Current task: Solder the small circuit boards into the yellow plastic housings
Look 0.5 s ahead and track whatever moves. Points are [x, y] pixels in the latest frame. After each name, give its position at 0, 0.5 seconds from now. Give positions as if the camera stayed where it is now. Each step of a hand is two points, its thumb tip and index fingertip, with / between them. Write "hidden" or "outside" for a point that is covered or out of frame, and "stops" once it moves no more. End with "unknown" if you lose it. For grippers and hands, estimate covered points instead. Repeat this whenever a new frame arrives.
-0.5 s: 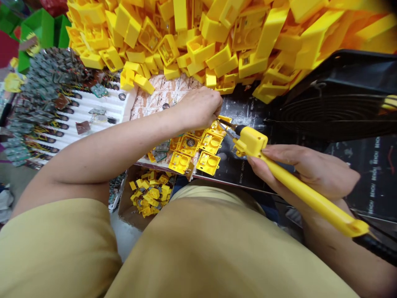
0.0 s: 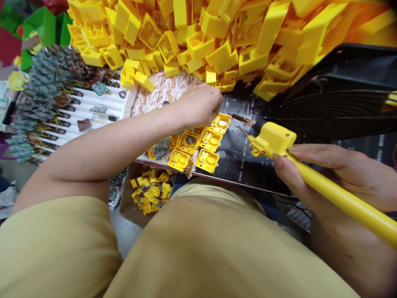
left hand: [207, 114]/[214, 119] [176, 103]/[179, 103]

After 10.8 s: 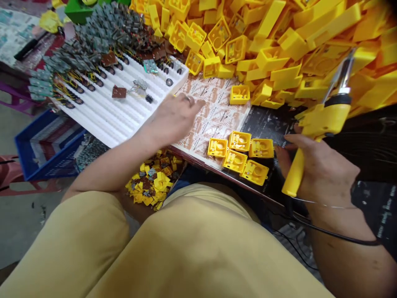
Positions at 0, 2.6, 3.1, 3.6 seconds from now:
yellow soldering gun: [318, 126] hidden hidden [284, 163]
left hand: [193, 121]/[203, 109] [210, 117]/[213, 119] [221, 129]/[223, 132] [223, 128]/[223, 130]

